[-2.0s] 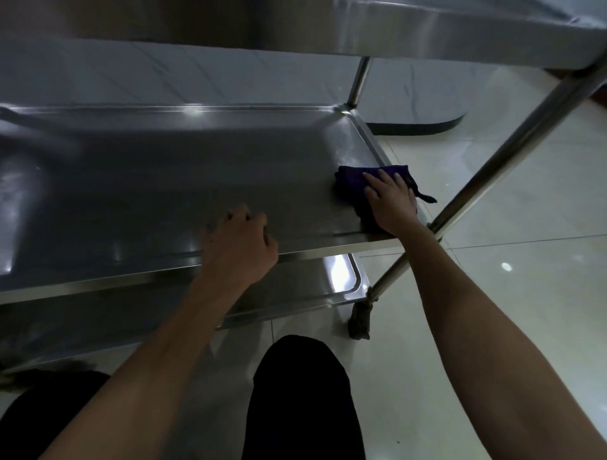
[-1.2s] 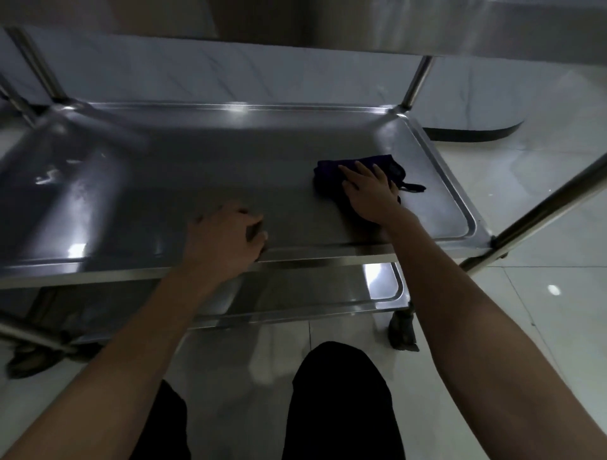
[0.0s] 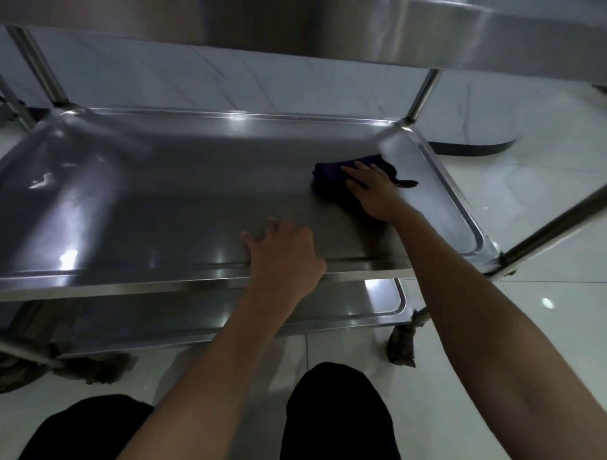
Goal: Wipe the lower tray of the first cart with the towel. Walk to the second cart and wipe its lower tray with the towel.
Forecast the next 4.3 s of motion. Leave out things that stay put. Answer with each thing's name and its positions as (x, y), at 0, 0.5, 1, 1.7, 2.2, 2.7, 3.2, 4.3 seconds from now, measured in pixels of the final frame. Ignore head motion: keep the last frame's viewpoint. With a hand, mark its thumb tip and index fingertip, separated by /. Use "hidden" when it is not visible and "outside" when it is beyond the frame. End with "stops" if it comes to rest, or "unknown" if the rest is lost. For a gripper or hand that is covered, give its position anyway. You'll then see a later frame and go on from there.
purple towel: (354, 178) (427, 184) (442, 234) (430, 268) (557, 361) hidden hidden outside
left hand: (310, 249)/(304, 243) (328, 243)/(310, 240) (327, 245)/(310, 243) (311, 269)/(304, 250) (326, 396)/(315, 373) unknown
right hand: (349, 182)/(345, 168) (422, 186)/(421, 173) (426, 243)/(429, 224) (416, 300)/(418, 267) outside/(582, 338) unknown

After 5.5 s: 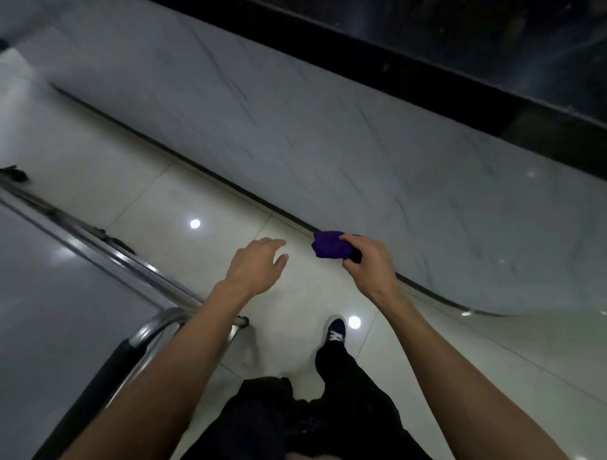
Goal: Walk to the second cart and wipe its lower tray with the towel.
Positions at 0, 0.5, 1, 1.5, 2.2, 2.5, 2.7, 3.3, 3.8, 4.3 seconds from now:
purple towel: (336, 246) (252, 186) (138, 166) (72, 182) (76, 213) (82, 214) (83, 212) (61, 228) (48, 240) (77, 234)
three-tier stainless steel cart: (62, 332) (62, 332) (62, 332) (62, 332) (46, 315) (44, 314) (36, 314) (5, 333) outside (34, 377)
left hand: (285, 253)/(283, 239) (220, 209)/(213, 204) (113, 199)/(103, 199) (58, 214)/(57, 221) (90, 238)/(77, 247) (103, 239)/(88, 249) (112, 229)/(84, 250) (80, 244)/(53, 268) (62, 262)/(34, 287) (101, 246)/(89, 264)
right hand: (349, 262)/(339, 238) (270, 192)/(254, 177) (160, 164)/(135, 159) (86, 172)/(58, 178) (78, 201)/(43, 221) (82, 205)/(46, 223) (86, 204)/(44, 223) (61, 218)/(19, 239) (51, 229)/(3, 251) (78, 220)/(67, 237)

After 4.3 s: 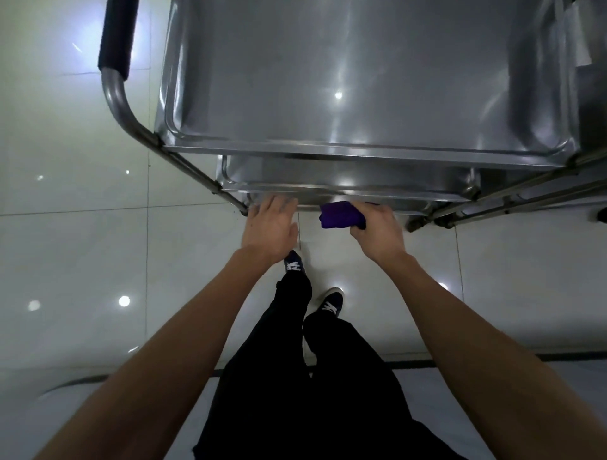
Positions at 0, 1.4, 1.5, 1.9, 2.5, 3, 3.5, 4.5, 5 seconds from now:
purple towel: (341, 215) (296, 170) (296, 171) (298, 171) (270, 173) (237, 168) (293, 175) (350, 168) (286, 155)
left hand: (292, 222)/(292, 199) (265, 183)/(267, 177) (265, 185)/(266, 180) (256, 188)/(256, 182) (238, 198)/(238, 195) (234, 206)/(232, 200) (265, 198)/(264, 190) (307, 190)/(308, 185) (253, 188)/(251, 183)
right hand: (357, 229)/(347, 206) (286, 181)/(292, 166) (288, 175)/(291, 167) (289, 180)/(294, 161) (260, 182)/(262, 168) (230, 180)/(224, 168) (284, 181)/(284, 167) (341, 173)/(344, 157) (279, 162)/(277, 148)

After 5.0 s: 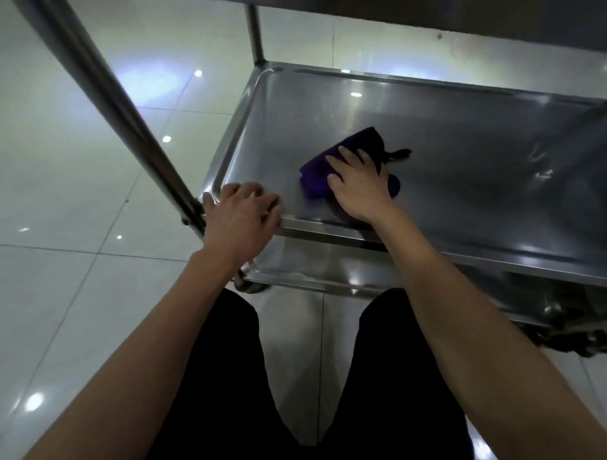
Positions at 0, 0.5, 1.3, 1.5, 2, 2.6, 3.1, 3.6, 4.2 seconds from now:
purple towel: (345, 165) (250, 142) (417, 166) (476, 178) (450, 166) (300, 130) (276, 129) (403, 155) (470, 211)
left hand: (277, 206)/(274, 201) (270, 206)/(252, 206) (370, 199)/(370, 192) (395, 202)/(387, 201) (384, 201)/(384, 193) (270, 188)/(271, 183) (271, 188)/(273, 181) (368, 204)/(360, 201) (417, 223)/(412, 217)
right hand: (333, 173)/(329, 156) (236, 151)/(230, 137) (405, 171)/(403, 155) (465, 182)/(464, 166) (440, 168)/(436, 153) (288, 135)/(284, 125) (267, 135)/(261, 124) (392, 159)/(389, 146) (459, 214)/(456, 195)

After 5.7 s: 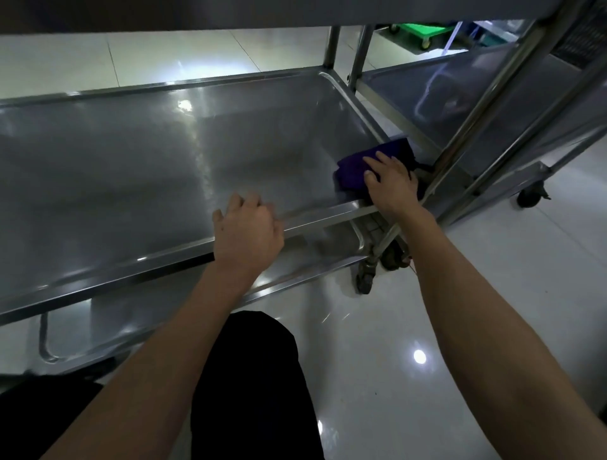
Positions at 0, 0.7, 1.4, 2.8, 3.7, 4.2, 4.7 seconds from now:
purple towel: (377, 168) (248, 172) (317, 160) (193, 156) (339, 134) (346, 149) (324, 192)
left hand: (271, 219)/(266, 218) (187, 227)/(193, 221) (281, 211)/(280, 207) (177, 215)/(179, 211) (261, 185)/(257, 188) (259, 191)/(256, 191) (255, 195)/(257, 194)
right hand: (369, 172)/(366, 158) (237, 182)/(229, 164) (310, 165)/(305, 150) (180, 163)/(172, 150) (331, 133)/(330, 125) (336, 152)/(335, 142) (309, 203)/(314, 186)

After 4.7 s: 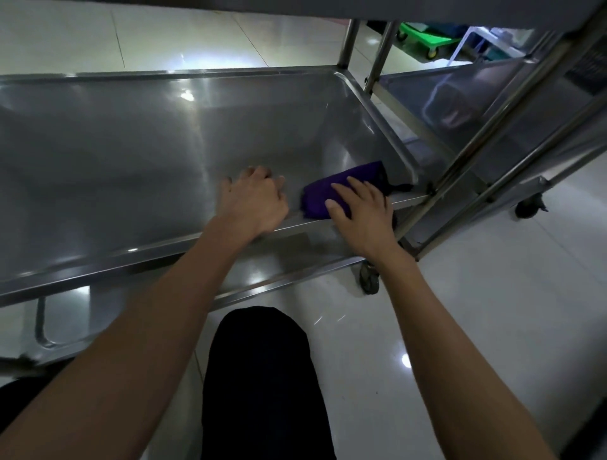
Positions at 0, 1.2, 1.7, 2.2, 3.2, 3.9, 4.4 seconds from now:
purple towel: (347, 191) (276, 196) (226, 228) (161, 276) (133, 287) (67, 295) (185, 268)
left hand: (280, 189)/(280, 189) (198, 221)/(200, 210) (162, 266)/(169, 249) (94, 310)/(101, 295) (60, 356)/(56, 338) (66, 362)/(54, 336) (140, 319)/(140, 300)
right hand: (332, 200)/(336, 184) (258, 214)/(270, 195) (212, 250)/(218, 227) (157, 279)/(157, 263) (124, 297)/(120, 284) (66, 310)/(56, 296) (182, 279)/(177, 265)

